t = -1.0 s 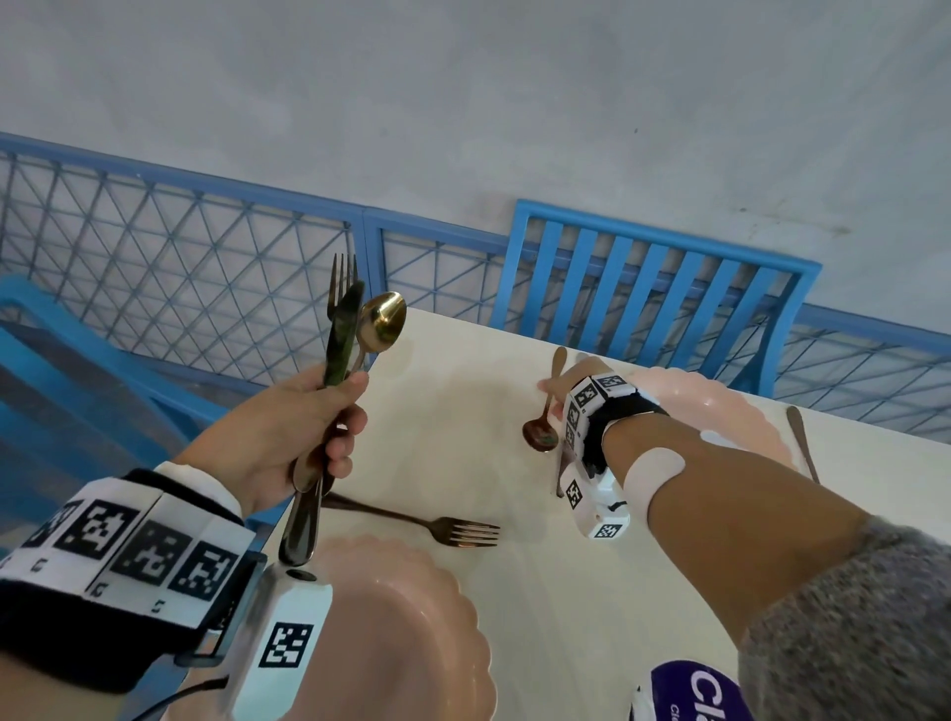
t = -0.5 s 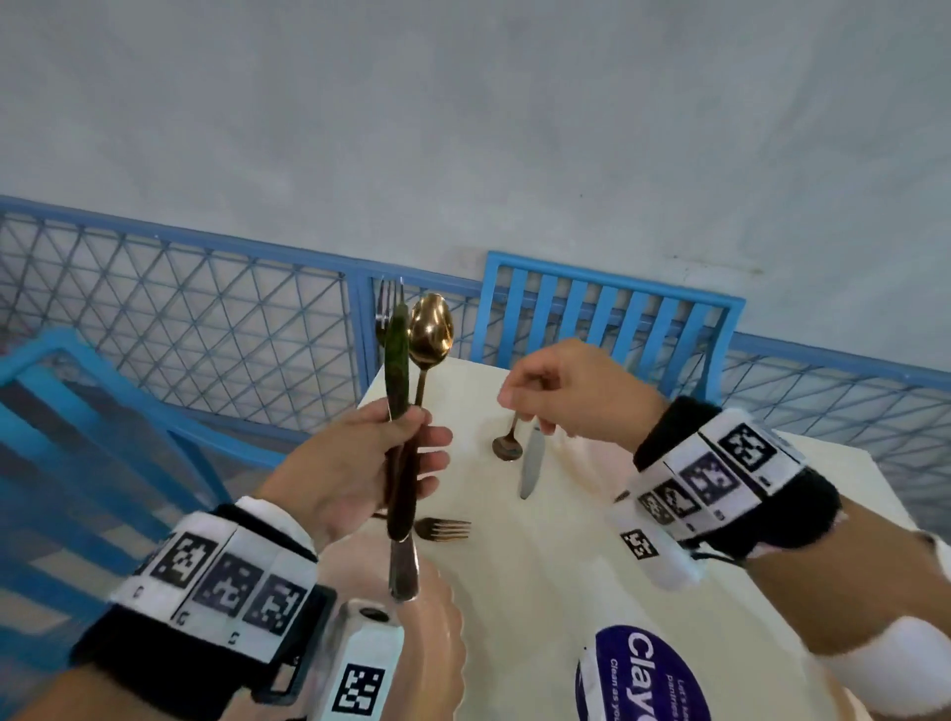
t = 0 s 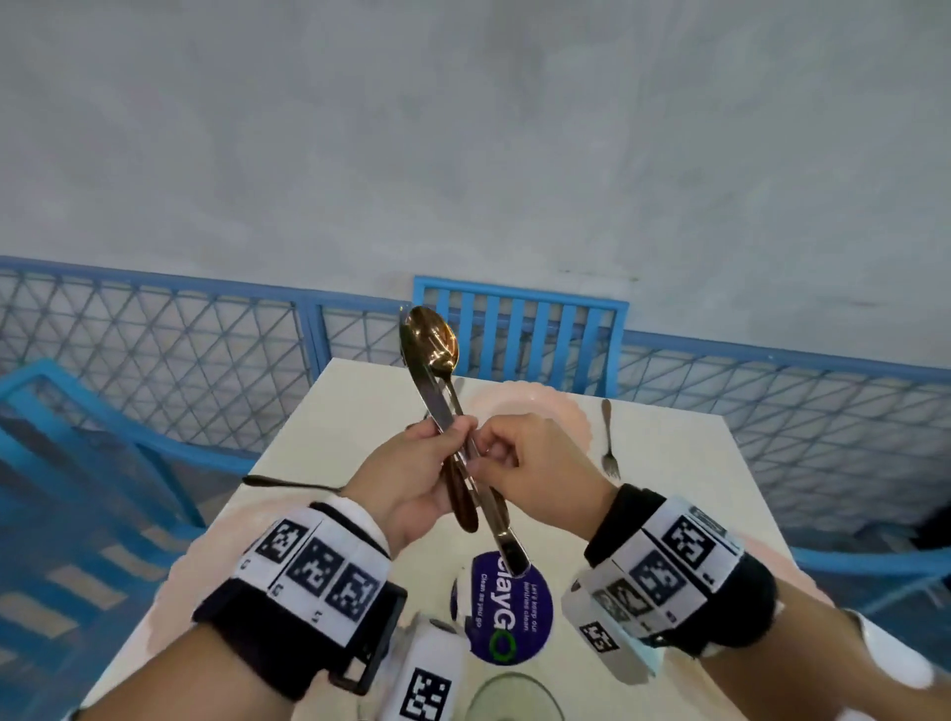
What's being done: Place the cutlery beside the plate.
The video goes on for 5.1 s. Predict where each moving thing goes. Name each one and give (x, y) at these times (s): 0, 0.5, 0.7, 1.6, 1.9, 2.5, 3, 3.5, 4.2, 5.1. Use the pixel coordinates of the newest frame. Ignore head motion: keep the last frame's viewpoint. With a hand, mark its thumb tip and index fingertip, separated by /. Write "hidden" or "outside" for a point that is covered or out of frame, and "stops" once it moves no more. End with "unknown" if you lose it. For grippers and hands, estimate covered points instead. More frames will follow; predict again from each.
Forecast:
gold fork: (443, 428) (645, 503) (685, 526) (605, 429) (582, 425) (589, 422) (594, 422) (597, 421) (597, 417) (603, 428)
metal table knife: (459, 446) (849, 595) (939, 646) (741, 477) (704, 498) (685, 498) (687, 502) (689, 504) (706, 501) (706, 501)
gold spoon: (453, 401) (632, 485) (665, 516) (588, 430) (568, 427) (576, 425) (580, 424) (583, 424) (585, 421) (676, 351)
left hand: (464, 421)/(478, 423) (666, 484)/(702, 512) (709, 522)/(744, 539) (609, 431)/(637, 439) (586, 428)/(617, 435) (593, 426)/(621, 429) (596, 425)/(624, 429) (599, 424)/(629, 429) (602, 419)/(626, 426) (615, 431)/(630, 438)
right hand: (462, 460)/(470, 464) (669, 536)/(680, 542) (716, 535)/(704, 560) (728, 484)/(717, 480) (698, 508)/(687, 506) (688, 510)/(679, 503) (689, 513)/(676, 504) (694, 517)/(676, 507) (682, 493)/(675, 493) (708, 383)/(694, 384)

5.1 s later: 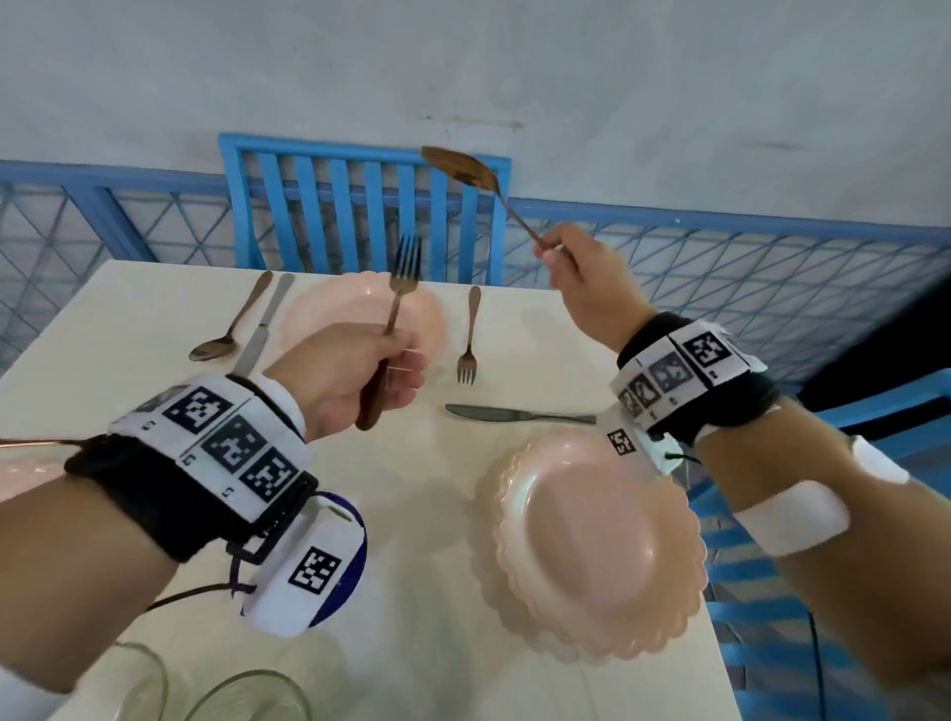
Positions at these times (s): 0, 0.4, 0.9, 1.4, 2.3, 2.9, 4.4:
gold fork: (389, 330) (331, 322) (330, 322) (334, 318) (371, 318) (367, 333) (384, 322)
metal table knife: (529, 415) (529, 415) (529, 415) (529, 415) (529, 415) (537, 426) (562, 420)
gold spoon: (508, 208) (551, 358) (545, 391) stops
left hand: (409, 333)/(428, 341) (353, 322)/(373, 332) (350, 326)/(370, 333) (353, 322)/(375, 330) (378, 319)/(409, 333) (375, 334)/(407, 348) (390, 327)/(421, 338)
right hand: (546, 252)/(533, 256) (578, 371)/(576, 368) (576, 396)/(567, 387) (555, 410)/(553, 402) (574, 397)/(569, 391) (572, 411)/(558, 413) (579, 387)/(575, 382)

